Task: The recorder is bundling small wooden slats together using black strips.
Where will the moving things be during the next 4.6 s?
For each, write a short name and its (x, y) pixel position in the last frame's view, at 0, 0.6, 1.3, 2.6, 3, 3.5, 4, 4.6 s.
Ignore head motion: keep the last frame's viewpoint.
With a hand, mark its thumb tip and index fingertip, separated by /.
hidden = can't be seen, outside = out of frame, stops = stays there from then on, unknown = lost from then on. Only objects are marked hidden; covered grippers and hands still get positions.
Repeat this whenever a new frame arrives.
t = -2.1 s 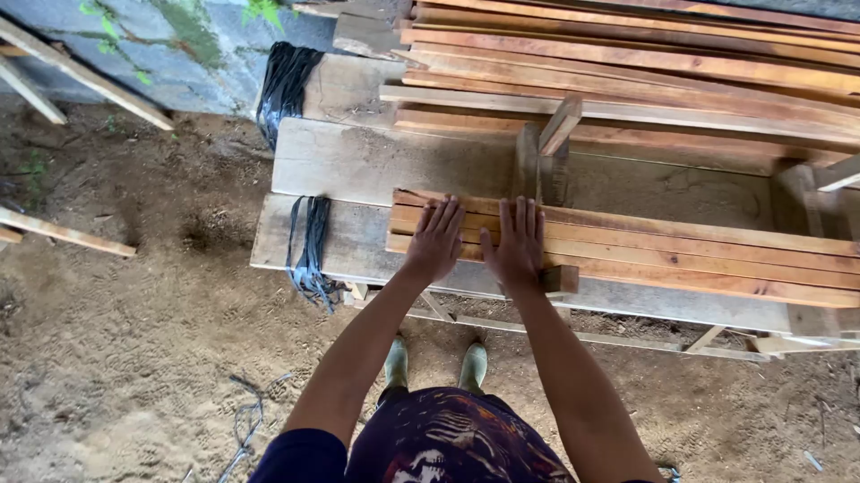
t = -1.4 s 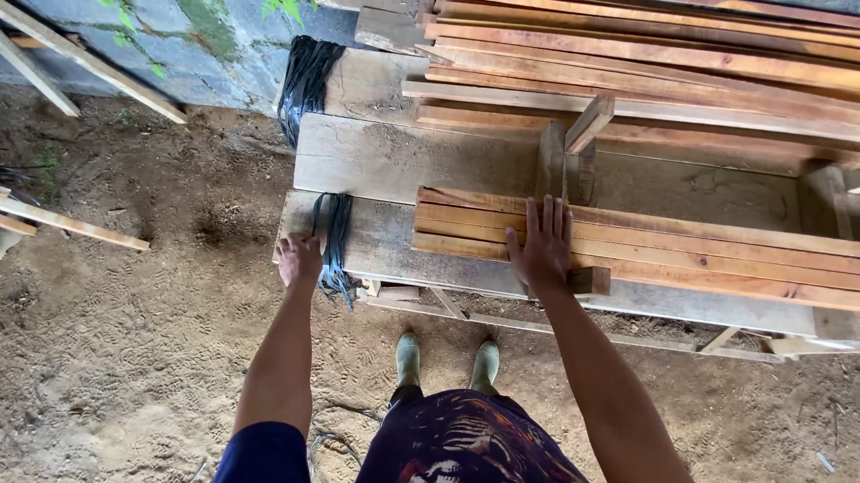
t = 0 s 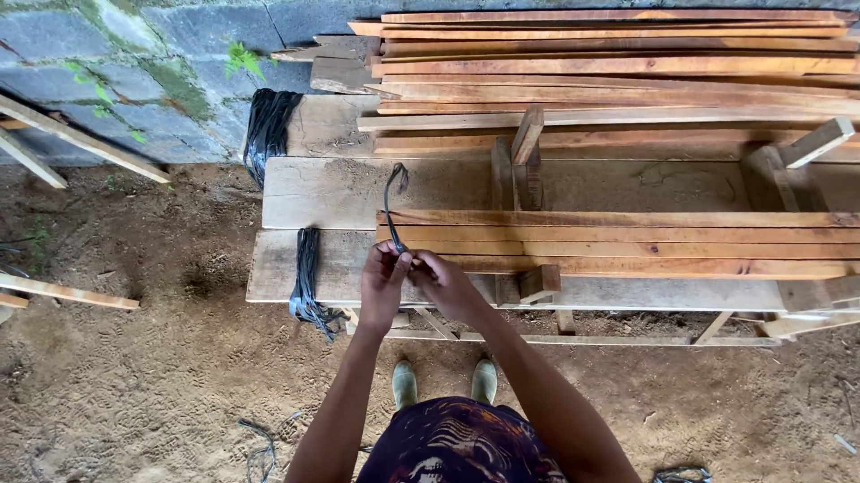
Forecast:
black plastic tying strip: (396, 241) (488, 254) (535, 214) (668, 235) (677, 234) (624, 253) (624, 252) (653, 268)
left hand: (409, 254)/(404, 248) (389, 252)/(393, 247) (445, 233)/(450, 230) (586, 234)/(587, 222) (575, 309)/(572, 301) (556, 300)/(540, 297) (550, 299)/(541, 293) (573, 312)/(582, 306)
right hand: (411, 282)/(406, 261) (544, 280)/(538, 278) (581, 249)/(589, 230) (596, 194)/(594, 191) (586, 207)/(588, 205) (578, 221)/(571, 225) (571, 219)/(571, 212) (579, 233)/(574, 230)

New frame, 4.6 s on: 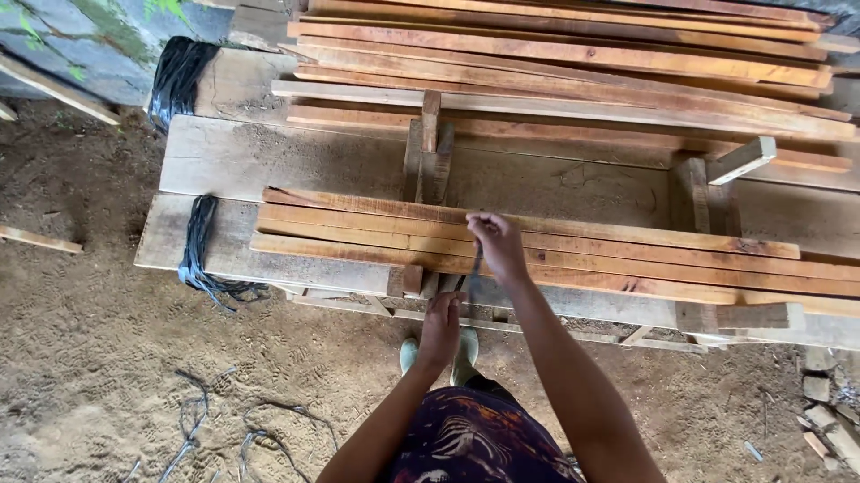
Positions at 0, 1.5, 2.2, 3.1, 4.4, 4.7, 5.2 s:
black plastic tying strip: (476, 266) (450, 245) (451, 232) (450, 229) (448, 243) (449, 240) (458, 225)
left hand: (454, 301)/(465, 297) (437, 241)/(453, 231) (454, 196)/(465, 177) (453, 182)/(462, 166) (454, 211)/(459, 234) (459, 205)/(465, 231) (473, 197)/(470, 210)
right hand: (469, 222)/(470, 219) (465, 195)/(453, 197) (469, 187)/(457, 193) (455, 212)/(449, 203) (476, 219)/(465, 209) (473, 218)/(464, 206) (471, 190)/(468, 211)

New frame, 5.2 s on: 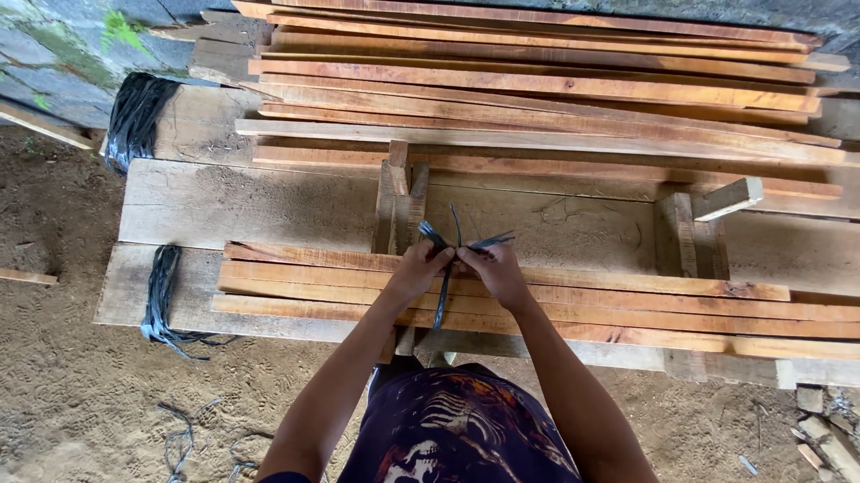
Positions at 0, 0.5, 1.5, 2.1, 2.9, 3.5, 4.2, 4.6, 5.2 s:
left hand: (460, 245)/(458, 256) (450, 245)/(455, 254) (456, 250)/(453, 248) (457, 248)/(459, 246) (448, 244)/(447, 247) (425, 285)/(424, 278) (429, 262)/(428, 260) (427, 257)/(435, 261) (425, 252)/(427, 271)
right hand: (457, 241)/(456, 261) (461, 252)/(456, 244) (465, 249)/(465, 240) (460, 244)/(458, 241) (455, 251)/(452, 249) (454, 237)/(468, 249) (442, 261)/(445, 253) (444, 238)/(453, 243) (454, 217)/(443, 229)

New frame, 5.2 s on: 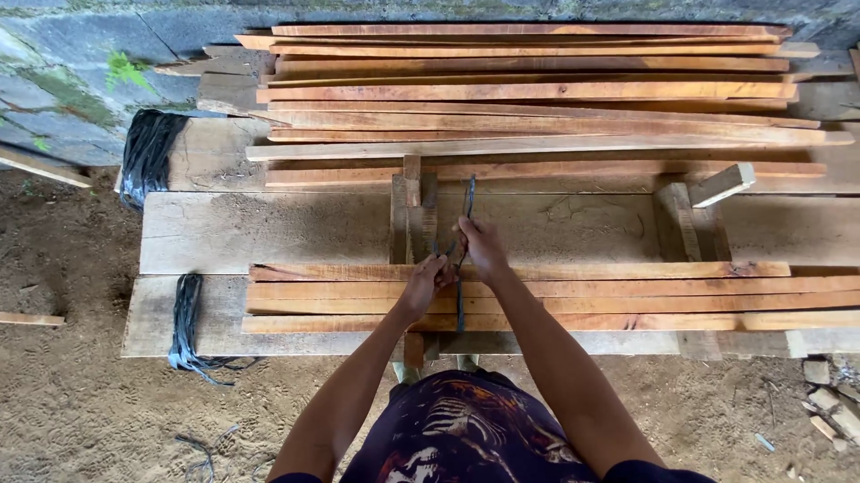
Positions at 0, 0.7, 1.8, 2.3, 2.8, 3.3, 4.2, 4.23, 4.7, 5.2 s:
left hand: (442, 253)/(445, 271) (438, 247)/(446, 267) (445, 247)/(440, 274) (448, 252)/(444, 284) (444, 262)/(441, 284) (443, 259)/(457, 271) (444, 272)/(448, 292) (445, 273)/(449, 291) (449, 272)/(451, 288) (457, 252)/(463, 274)
right hand: (465, 218)/(454, 231) (449, 212)/(446, 226) (436, 220)/(445, 228) (446, 215)/(448, 230) (458, 212)/(455, 227) (445, 212)/(451, 226) (452, 213)/(457, 224) (452, 213)/(458, 223) (450, 215)/(452, 226) (459, 210)/(460, 224)

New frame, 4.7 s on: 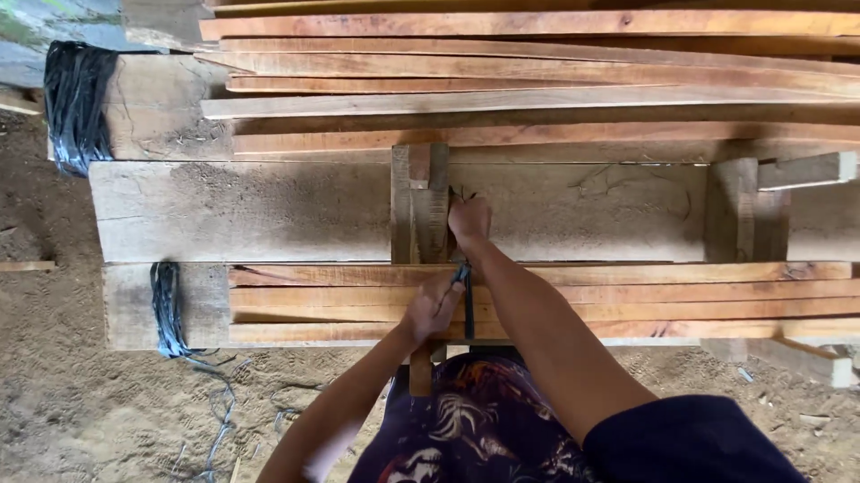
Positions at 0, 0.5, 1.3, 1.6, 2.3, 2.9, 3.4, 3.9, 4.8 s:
black plastic tying strip: (468, 290) (469, 302) (469, 289) (468, 293) (467, 310) (452, 300) (452, 300) (469, 312) (465, 310)
left hand: (458, 281)/(461, 297) (470, 271)/(475, 296) (456, 273)/(464, 292) (461, 276)/(457, 297) (449, 233)/(455, 264) (450, 257)/(450, 261) (467, 268)/(458, 280) (465, 267)/(461, 280) (467, 282)/(458, 276)
right hand: (460, 198)/(462, 214) (471, 196)/(473, 215) (463, 204)/(464, 221) (470, 197)/(467, 216) (487, 300)/(485, 321) (470, 319)/(464, 282) (463, 317)/(461, 283) (492, 317)/(475, 291) (472, 250)/(475, 217)

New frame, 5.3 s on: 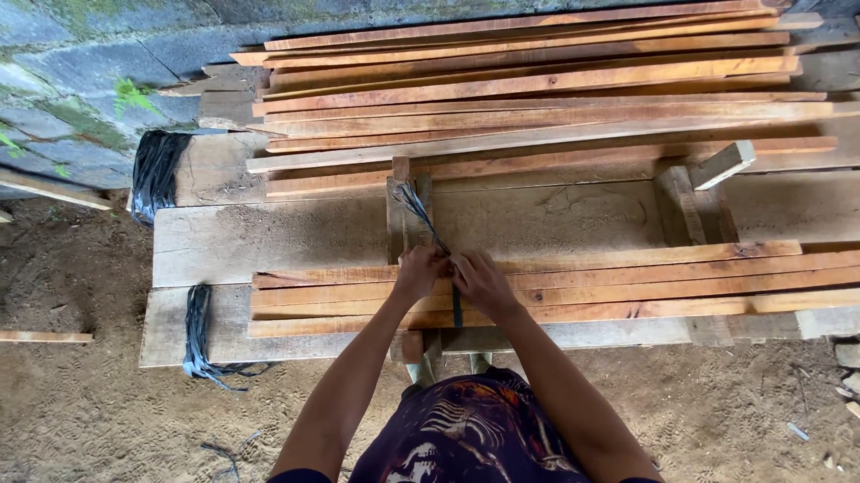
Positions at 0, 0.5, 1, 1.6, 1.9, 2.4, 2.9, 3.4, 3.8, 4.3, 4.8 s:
left hand: (453, 257)/(446, 267) (446, 263)/(433, 253) (449, 268)/(434, 264) (451, 266)/(427, 265) (446, 263)/(427, 262) (449, 264)/(446, 259) (454, 268)/(444, 260) (448, 263)/(442, 263) (446, 270)/(442, 272) (442, 259)/(439, 267) (447, 265)/(439, 274)
right hand: (454, 269)/(451, 259) (454, 266)/(451, 257) (455, 267)/(450, 258) (451, 260)/(454, 262) (449, 259)/(461, 271) (447, 254)/(460, 266) (447, 256)/(460, 263) (453, 252)/(454, 253) (452, 248)/(457, 243) (457, 242)/(460, 234) (455, 242)/(461, 239)

